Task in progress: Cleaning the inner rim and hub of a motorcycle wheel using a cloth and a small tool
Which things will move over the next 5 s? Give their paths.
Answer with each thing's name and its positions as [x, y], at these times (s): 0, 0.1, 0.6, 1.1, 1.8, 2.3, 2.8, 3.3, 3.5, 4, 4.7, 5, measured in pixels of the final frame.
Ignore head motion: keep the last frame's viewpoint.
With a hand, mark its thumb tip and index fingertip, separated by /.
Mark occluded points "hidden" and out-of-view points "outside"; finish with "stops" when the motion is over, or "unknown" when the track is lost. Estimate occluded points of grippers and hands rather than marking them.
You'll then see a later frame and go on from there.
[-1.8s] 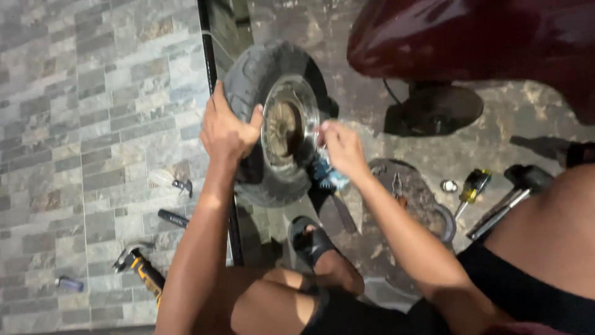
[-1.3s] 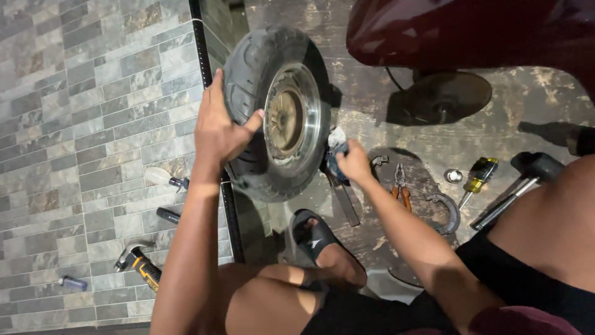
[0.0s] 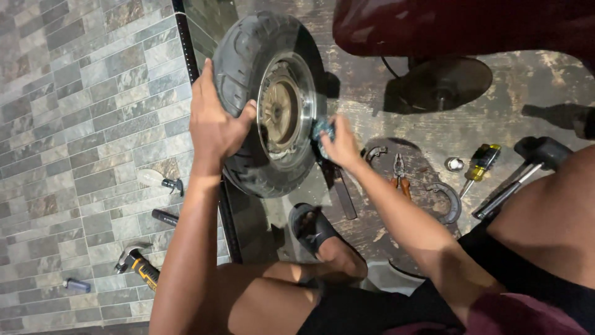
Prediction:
motorcycle wheel with black tire: [271, 105] [270, 104] [270, 104] [272, 105] [269, 107] [271, 106] [269, 105] [275, 107] [274, 106] [275, 107] [278, 105] [281, 124]
blue and white cloth: [324, 133] [320, 136] [312, 144] [309, 144] [300, 157] [312, 143] [308, 144] [307, 152] [310, 148] [322, 120] [329, 140] [328, 156]
left hand: [251, 104]/[206, 61] [252, 105]/[208, 61] [252, 103]/[209, 59] [253, 104]/[207, 65] [252, 108]/[206, 66] [255, 111]/[207, 69] [251, 113]/[203, 71] [255, 113]/[208, 71] [254, 115]/[206, 73] [256, 116]/[210, 74] [268, 121]/[221, 77] [280, 98]/[239, 54]
right hand: [325, 131]/[329, 122] [317, 141]/[317, 134] [312, 162]/[300, 153] [305, 156]/[296, 154] [280, 171]/[286, 166] [308, 164]/[298, 152] [301, 164]/[299, 156] [300, 175]/[293, 167] [300, 163]/[300, 161] [313, 135]/[308, 129] [302, 163]/[301, 154] [295, 180]/[295, 174]

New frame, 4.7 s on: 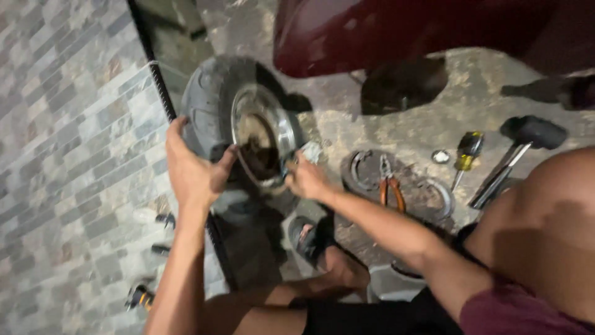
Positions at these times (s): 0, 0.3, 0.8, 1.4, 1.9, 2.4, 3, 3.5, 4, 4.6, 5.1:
motorcycle wheel with black tire: [244, 133] [250, 150] [242, 144] [238, 147] [244, 139] [248, 136] [242, 136] stops
blue and white cloth: [301, 158] [301, 175] [289, 179] [289, 171] [287, 178] [283, 182] [283, 175] [292, 161] [286, 185] [289, 150] [288, 128]
left hand: [236, 150]/[184, 117] [244, 127]/[198, 93] [233, 149]/[180, 110] [224, 148]/[176, 114] [236, 136]/[187, 99] [242, 132]/[195, 96] [234, 131]/[188, 99] stops
right hand: [290, 179]/[289, 170] [284, 197]/[284, 191] [287, 196]/[277, 190] [287, 186]/[280, 181] [285, 191]/[274, 185] [284, 194]/[273, 184] [287, 184]/[277, 174] [295, 172]/[289, 166] [276, 196]/[272, 191] [290, 154]/[292, 145] [290, 131]/[292, 126]

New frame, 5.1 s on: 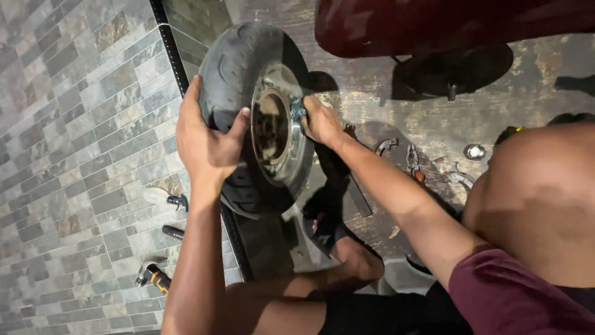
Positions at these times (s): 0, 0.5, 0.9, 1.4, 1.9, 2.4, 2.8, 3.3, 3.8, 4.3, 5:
motorcycle wheel with black tire: [257, 120] [253, 119] [253, 123] [251, 119] [250, 122] [248, 127] [251, 123] [247, 126] [251, 122] [250, 127] [244, 124]
blue and white cloth: [300, 110] [311, 115] [311, 147] [308, 139] [307, 148] [300, 152] [312, 157] [303, 141] [308, 156] [298, 131] [308, 135]
left hand: [246, 112]/[196, 74] [244, 110]/[193, 73] [243, 109]/[192, 74] [238, 110]/[187, 75] [235, 111]/[183, 77] [232, 117]/[180, 82] [233, 117]/[185, 83] [232, 119]/[180, 87] [232, 119]/[182, 88] [230, 122]/[180, 91] [242, 133]/[164, 102]
right hand: [302, 113]/[305, 107] [303, 135]/[295, 125] [295, 164]/[299, 159] [301, 159]/[294, 151] [301, 168]/[290, 151] [305, 165]/[291, 148] [299, 177]/[300, 156] [302, 152]/[307, 141] [300, 173]/[301, 157] [299, 145]/[302, 126] [307, 141]/[305, 123]

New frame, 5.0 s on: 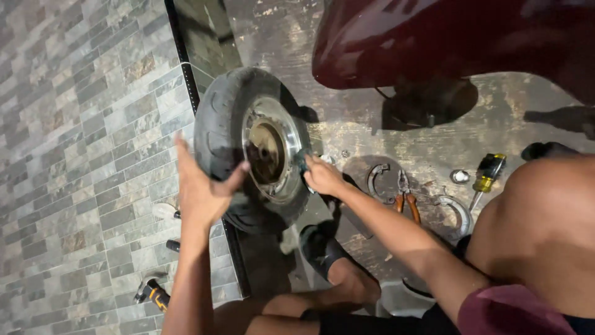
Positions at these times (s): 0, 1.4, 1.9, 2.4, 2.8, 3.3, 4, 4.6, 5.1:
motorcycle wheel with black tire: [253, 150] [265, 145] [265, 146] [262, 149] [265, 149] [268, 147] stops
left hand: [250, 157]/[185, 129] [254, 134]/[217, 107] [257, 132]/[219, 105] [255, 129]/[216, 103] [254, 134]/[217, 106] [260, 130]/[221, 104] stops
right hand: [308, 170]/[307, 153] [309, 171]/[300, 162] [317, 163]/[307, 152] [301, 178]/[299, 162] [304, 172]/[304, 164] [301, 162]/[312, 152] [305, 157]/[311, 157] [304, 147]/[314, 146] [304, 152]/[315, 151]

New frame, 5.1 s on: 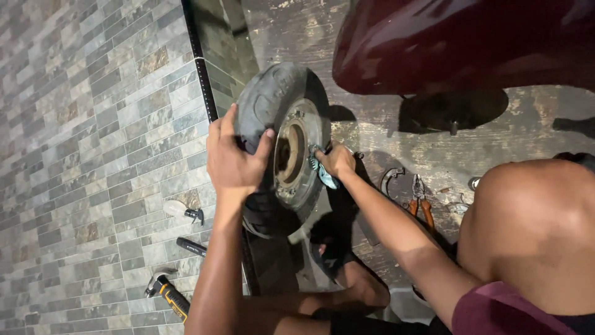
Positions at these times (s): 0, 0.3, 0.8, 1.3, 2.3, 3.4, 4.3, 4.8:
motorcycle wheel with black tire: [283, 149] [280, 146] [279, 145] [282, 147] [286, 142] [293, 161] [286, 171] [284, 170]
blue and white cloth: [324, 170] [324, 162] [320, 144] [321, 143] [320, 134] [336, 182] [324, 166] [318, 145]
left hand: [273, 134]/[235, 105] [268, 135]/[232, 105] [270, 134]/[233, 105] [270, 134]/[236, 105] [284, 133]/[248, 99] [287, 175]/[234, 139] [265, 142]/[229, 119] [263, 141]/[228, 120]
right hand: [317, 152]/[327, 152] [318, 149]/[327, 147] [314, 131]/[326, 131] [315, 130]/[326, 131] [315, 117]/[330, 122] [331, 163]/[336, 165] [328, 176]/[325, 168] [325, 156]/[323, 143]

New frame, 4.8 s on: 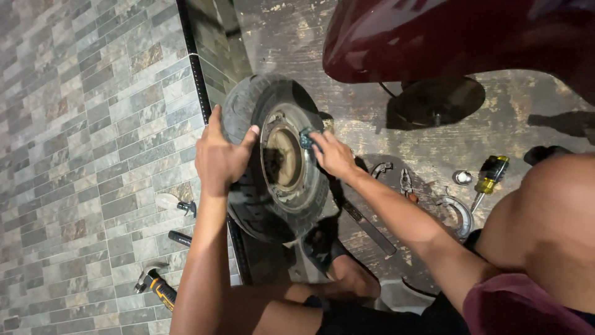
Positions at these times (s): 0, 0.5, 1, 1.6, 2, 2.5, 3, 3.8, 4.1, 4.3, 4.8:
blue and white cloth: [310, 139] [310, 114] [311, 129] [324, 129] [306, 113] [303, 113] [302, 115] [280, 170] [307, 192] [320, 180] [386, 179]
left hand: [255, 129]/[221, 109] [265, 129]/[227, 105] [263, 128]/[228, 106] [264, 126]/[228, 103] [261, 126]/[226, 104] [264, 128]/[229, 103] [263, 129]/[227, 105] [258, 119]/[227, 105] [260, 121]/[225, 105] [259, 120]/[223, 103] [250, 146]/[227, 112]
right hand: [317, 149]/[314, 137] [305, 124]/[301, 120] [315, 131]/[305, 125] [320, 140]/[308, 128] [310, 118]/[305, 102] [298, 115]/[305, 115] [293, 111]/[299, 111] [282, 179]/[282, 174] [300, 210]/[303, 210] [321, 200]/[321, 199] [370, 190]/[375, 186]

